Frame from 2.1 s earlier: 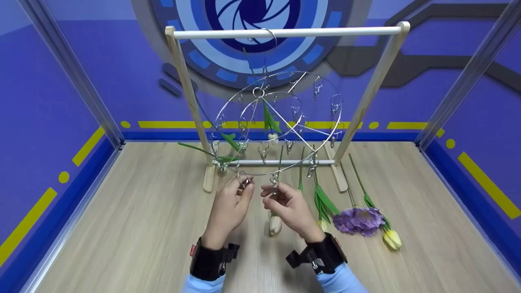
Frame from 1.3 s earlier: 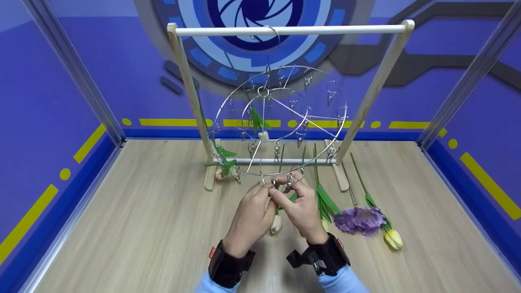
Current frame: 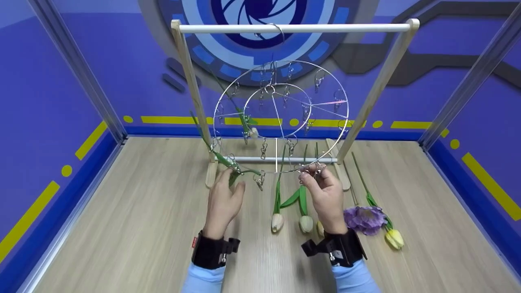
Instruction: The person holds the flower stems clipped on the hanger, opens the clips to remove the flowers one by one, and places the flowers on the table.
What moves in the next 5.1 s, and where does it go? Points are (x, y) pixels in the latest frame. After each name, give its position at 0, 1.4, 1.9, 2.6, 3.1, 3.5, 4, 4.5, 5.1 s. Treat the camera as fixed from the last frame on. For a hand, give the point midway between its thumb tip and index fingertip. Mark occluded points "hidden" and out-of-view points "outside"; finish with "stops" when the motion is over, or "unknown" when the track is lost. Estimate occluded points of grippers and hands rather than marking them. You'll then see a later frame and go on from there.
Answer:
pink and cream tulip: (230, 166) (265, 194) (269, 196) (269, 195) (268, 195) stops
left hand: (243, 178) (260, 185) (266, 185) (263, 186) stops
right hand: (306, 176) (274, 197) (269, 198) (269, 196) (268, 197) (265, 199) (261, 200) (262, 201) (265, 203)

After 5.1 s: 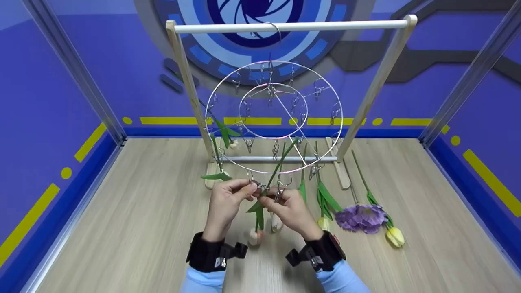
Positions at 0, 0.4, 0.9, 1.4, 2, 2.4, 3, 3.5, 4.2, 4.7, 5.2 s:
pink and cream tulip: (263, 196) (264, 196) (271, 198) (285, 192) (290, 190) (290, 190) (286, 192) (281, 193) (273, 191) (269, 186) (266, 185)
left hand: (259, 187) (260, 187) (259, 186) (261, 184) (268, 189) (270, 192) (268, 191) (265, 192) (262, 186) (258, 186) (257, 185)
right hand: (264, 203) (264, 203) (271, 203) (281, 199) (291, 194) (292, 195) (288, 196) (284, 196) (277, 192) (274, 183) (269, 181)

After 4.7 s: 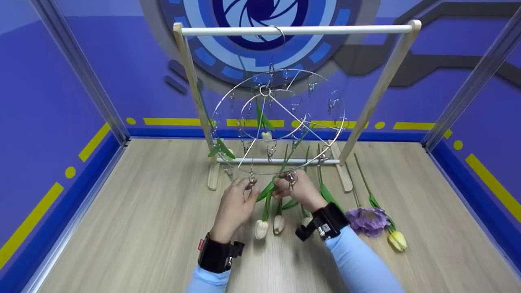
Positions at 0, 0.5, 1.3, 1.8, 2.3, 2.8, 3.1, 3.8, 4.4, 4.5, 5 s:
pink and cream tulip: (272, 188) (268, 187) (265, 188) (262, 189) (262, 191) (265, 193) (263, 193) stops
right hand: (276, 185) (272, 183) (268, 187) (265, 187) (268, 191) (270, 191) (268, 189) (268, 188) (273, 188) (274, 189) (284, 190)

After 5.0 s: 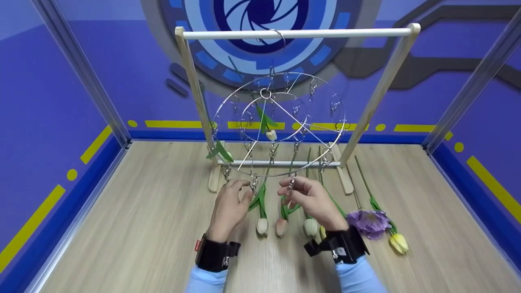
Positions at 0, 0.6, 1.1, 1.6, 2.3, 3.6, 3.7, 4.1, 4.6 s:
white tulip with green leaves: (217, 149) (217, 149) (217, 149) (217, 149) (217, 149) (217, 149) (217, 149) (228, 172) (238, 175)
left hand: (254, 190) (243, 190) (229, 174) (243, 176) (270, 186) (225, 178) (224, 177) (233, 176) (245, 179)
right hand: (285, 192) (290, 192) (291, 192) (286, 196) (288, 185) (313, 176) (315, 176) (318, 174) (306, 178)

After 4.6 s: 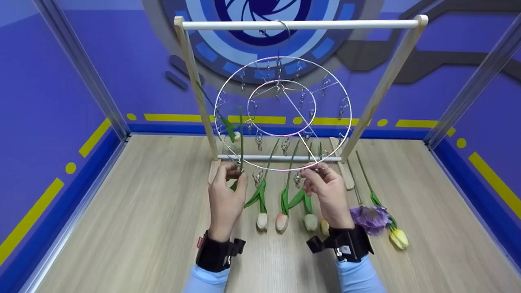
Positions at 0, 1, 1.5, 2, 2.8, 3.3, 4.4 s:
white tulip with green leaves: (240, 171) (268, 175) (274, 183) (272, 187) (271, 188) stops
left hand: (246, 173) (266, 181) (275, 184) (267, 179) (265, 179) (265, 180) (265, 183)
right hand: (307, 174) (273, 197) (274, 190) (274, 194) (271, 197) stops

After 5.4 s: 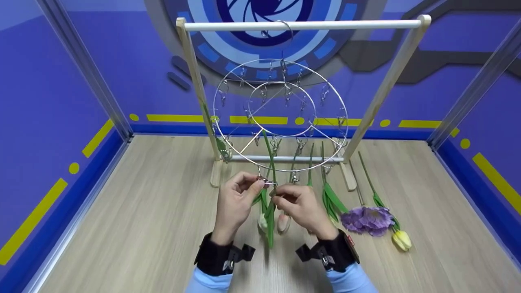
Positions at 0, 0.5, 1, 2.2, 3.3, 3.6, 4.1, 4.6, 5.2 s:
white tulip with green leaves: (274, 191) (274, 192) (275, 193) (284, 192) (315, 182) (314, 182) (309, 183) (294, 187) (282, 190)
right hand: (276, 200) (276, 200) (277, 200) (283, 199) (318, 183) (318, 184) (313, 184) (300, 188) (285, 190)

